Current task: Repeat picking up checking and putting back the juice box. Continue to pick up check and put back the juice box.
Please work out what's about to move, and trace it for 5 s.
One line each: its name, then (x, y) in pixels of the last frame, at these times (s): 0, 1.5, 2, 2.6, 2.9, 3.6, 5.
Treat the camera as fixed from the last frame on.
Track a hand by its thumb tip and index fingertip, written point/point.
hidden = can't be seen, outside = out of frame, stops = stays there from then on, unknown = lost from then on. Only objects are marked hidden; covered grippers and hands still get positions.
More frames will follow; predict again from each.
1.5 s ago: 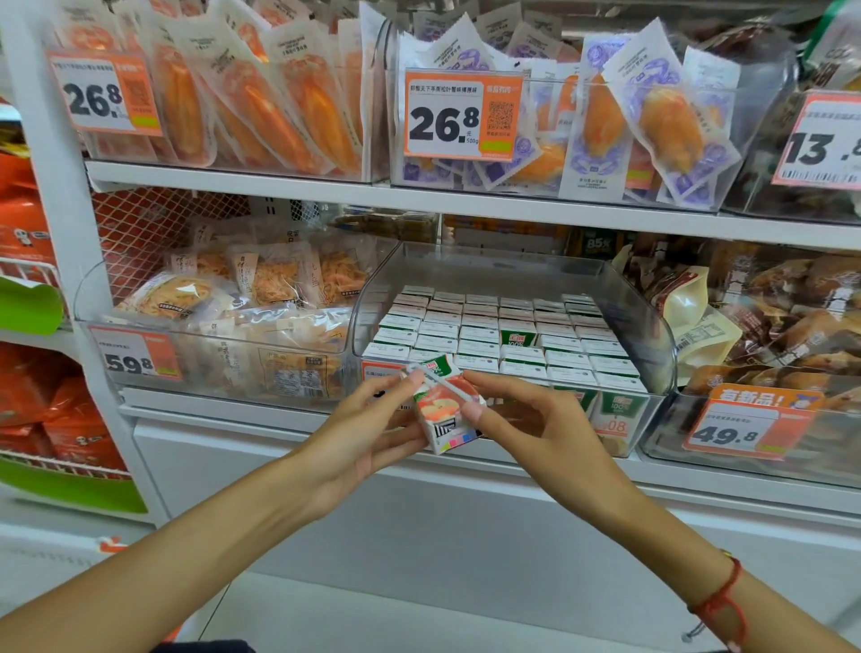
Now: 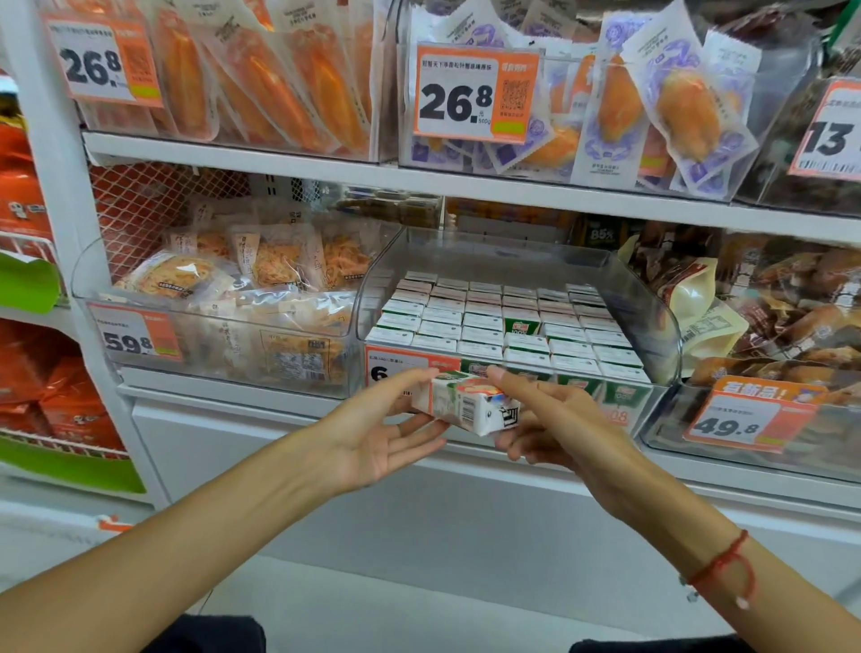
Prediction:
green and white apple juice box: (474, 403) (525, 302) (522, 329) stops
green and white apple juice box: (521, 320) (521, 320) (521, 320) (521, 320) (521, 320) (525, 316) (471, 399)
left hand: (447, 373)/(442, 397) (518, 307)/(526, 269) (521, 326)/(528, 312) (505, 328)/(510, 322) (478, 341)/(473, 330) (478, 338)/(473, 331) (468, 397)/(459, 388)
right hand: (489, 371)/(487, 405) (555, 366)/(569, 342) (556, 365)/(569, 341) (564, 336)/(556, 328) (536, 316)/(525, 308) (514, 322)/(512, 315) (480, 364)/(474, 370)

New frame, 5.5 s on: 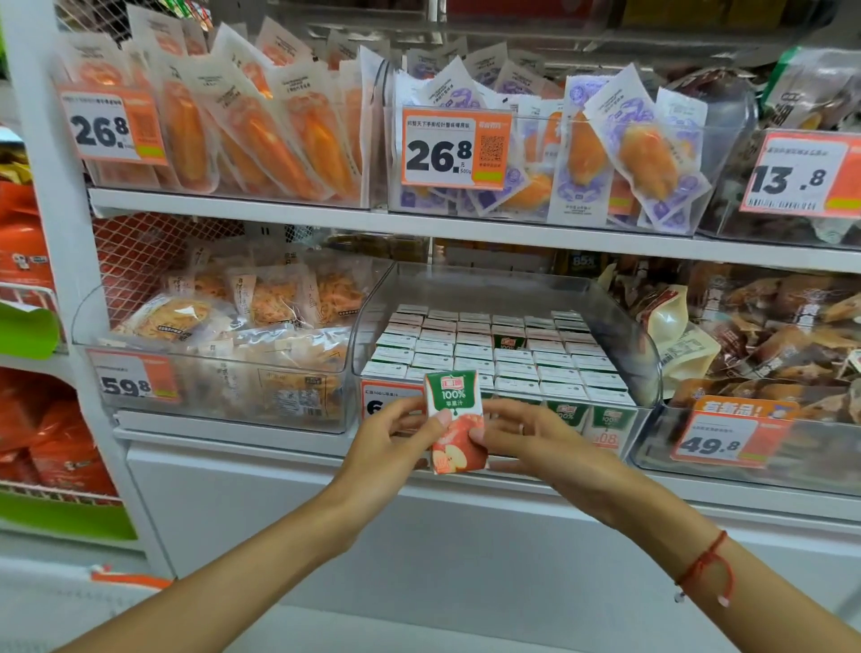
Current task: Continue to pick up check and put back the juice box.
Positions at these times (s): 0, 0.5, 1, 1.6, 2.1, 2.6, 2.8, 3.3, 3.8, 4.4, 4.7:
green and white apple juice box: (456, 421) (440, 420) (439, 402) (449, 425) (442, 420) (449, 417) (442, 419) (448, 426) (425, 434) (448, 444) (454, 411)
left hand: (445, 410)/(446, 394) (440, 405)/(437, 398) (455, 438)/(440, 368) (447, 418)/(449, 382) (441, 415)/(450, 388) (446, 407)/(445, 391) (433, 407)/(440, 389) (429, 414)/(438, 386) (433, 403)/(438, 392) (448, 413)/(452, 401) (462, 444)/(454, 367)
right hand: (464, 429)/(455, 408) (440, 447)/(451, 407) (482, 387)/(469, 411) (463, 427)/(451, 397) (453, 425)/(448, 403) (435, 449)/(456, 411) (452, 422)/(456, 411) (454, 422)/(463, 397) (431, 451)/(431, 397) (452, 422)/(442, 416) (472, 448)/(464, 378)

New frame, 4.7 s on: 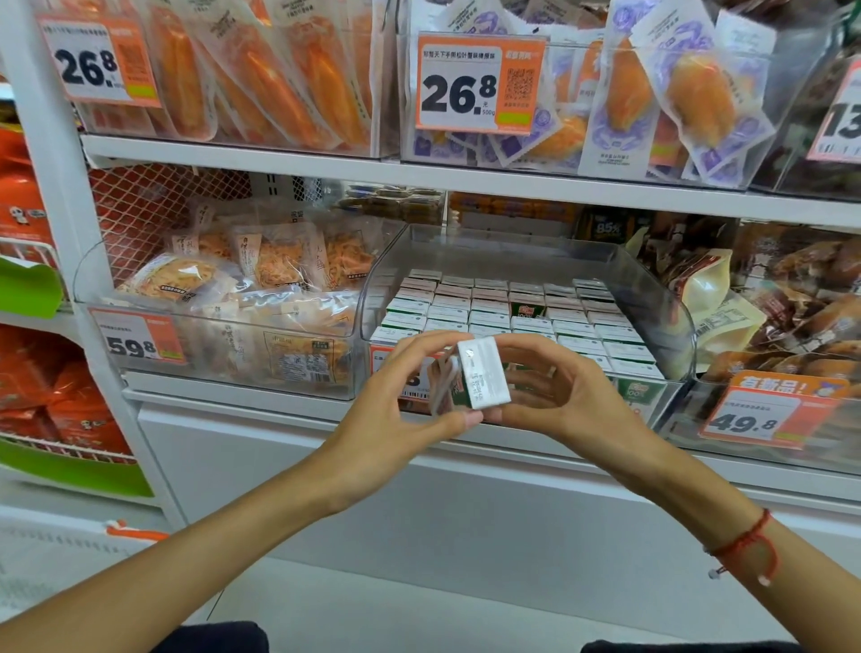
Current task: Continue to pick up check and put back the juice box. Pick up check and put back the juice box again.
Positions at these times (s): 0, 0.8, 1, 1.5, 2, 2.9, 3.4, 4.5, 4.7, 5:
green and white apple juice box: (471, 377) (453, 398) (449, 363) (472, 367) (503, 324) (529, 285) (590, 289) (529, 289) (529, 288) (530, 308)
left hand: (477, 414)/(470, 332) (432, 359)/(442, 386) (427, 339)/(418, 328) (452, 352)/(433, 340) (478, 309)/(462, 292) (524, 279)/(524, 249) (566, 271)/(573, 253) (528, 282)/(521, 250) (533, 279)/(528, 252) (535, 312)/(538, 293)
right hand: (487, 419)/(481, 344) (492, 373)/(465, 368) (487, 392)/(463, 379) (466, 402)/(475, 349) (543, 343)/(529, 327) (571, 349)/(566, 338) (628, 280)/(586, 292) (577, 353)/(579, 337) stops

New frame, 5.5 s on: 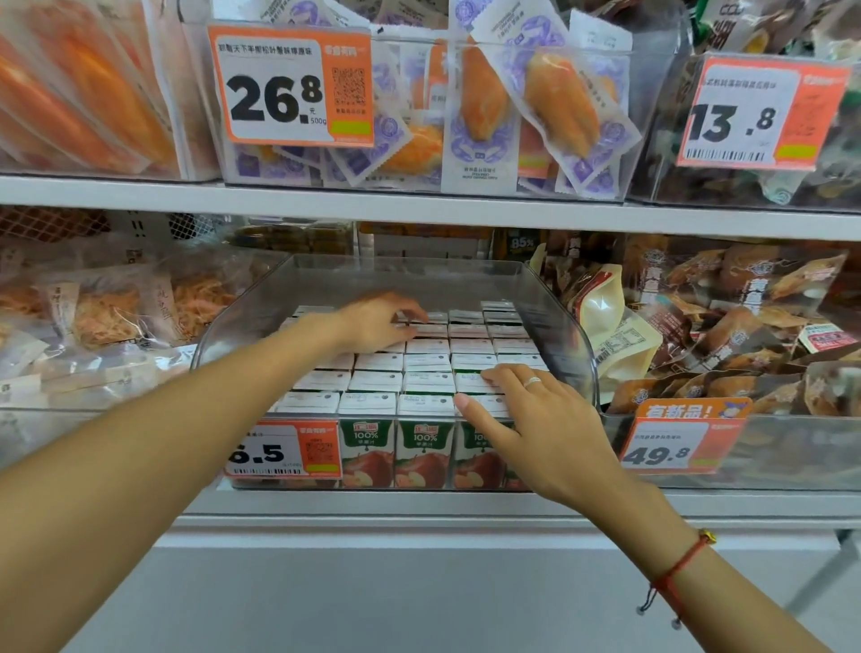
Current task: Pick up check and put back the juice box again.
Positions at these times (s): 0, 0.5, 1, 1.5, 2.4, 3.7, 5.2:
green and white apple juice box: (428, 330) (426, 331) (423, 295) (345, 424) (251, 500) (280, 495) (256, 533)
left hand: (418, 330)/(428, 319) (424, 331)/(423, 320) (419, 269)/(409, 260) (328, 341)/(356, 370) (266, 446)/(293, 442) (301, 461)/(316, 420) (283, 453)/(307, 465)
right hand: (463, 399)/(478, 367) (453, 412)/(466, 391) (452, 415)/(469, 390) (415, 376)/(399, 389) (283, 527)/(307, 480) (333, 453)/(325, 428) (332, 499)/(323, 459)

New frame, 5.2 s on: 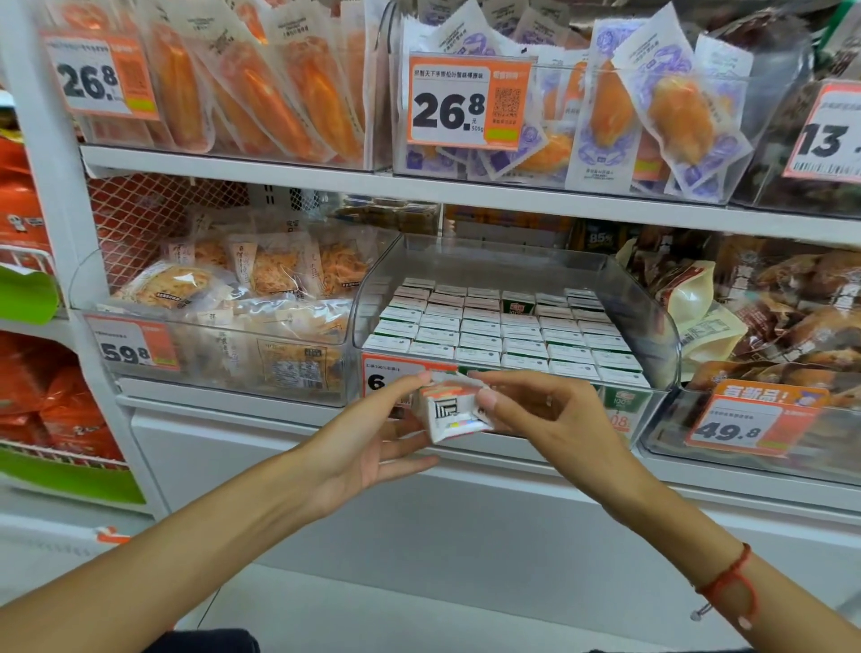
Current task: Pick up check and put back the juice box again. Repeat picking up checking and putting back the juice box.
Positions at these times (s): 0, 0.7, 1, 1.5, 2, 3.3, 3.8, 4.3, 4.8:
green and white apple juice box: (452, 409) (473, 387) (463, 410) (471, 397) (488, 350) (518, 286) (520, 310) stops
left hand: (436, 378)/(443, 393) (448, 369)/(434, 343) (442, 365)/(457, 383) (470, 421)/(467, 359) (468, 373)/(456, 309) (514, 289)/(519, 261) (510, 309)/(522, 309) (517, 295)/(520, 286) (520, 281)/(518, 271)
right hand: (488, 404)/(472, 381) (482, 394)/(476, 375) (461, 432)/(461, 386) (483, 428)/(482, 387) (522, 372)/(525, 327) (553, 371)/(553, 350) (555, 371)/(551, 349) stops

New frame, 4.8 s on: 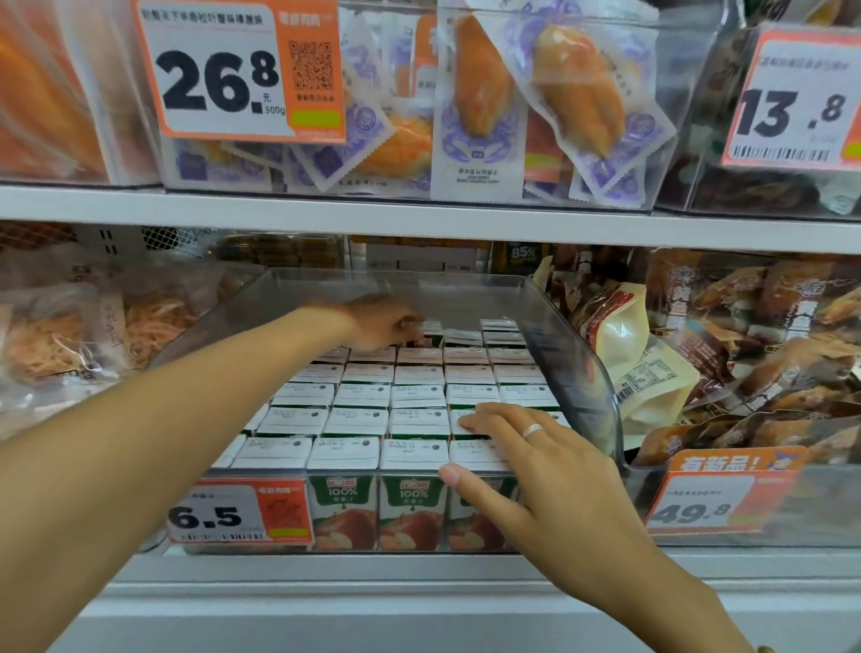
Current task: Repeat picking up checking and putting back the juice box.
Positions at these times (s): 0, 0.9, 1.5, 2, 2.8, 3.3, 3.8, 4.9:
green and white apple juice box: (422, 333) (276, 620) (278, 645) (226, 579) (207, 621) (270, 629) (276, 579) outside
left hand: (421, 318)/(422, 304) (244, 465)/(259, 429) (282, 583)/(283, 541) (224, 538)/(257, 506) (252, 576)/(269, 535) (289, 591)/(310, 536) (272, 562)/(279, 528) (235, 647)/(275, 502)
right hand: (452, 473)/(449, 413) (367, 462)/(329, 457) (308, 513)/(323, 494) (266, 637)/(283, 548) (248, 647)/(263, 552) (305, 583)/(295, 558) outside/(331, 535) (304, 613)/(318, 469)

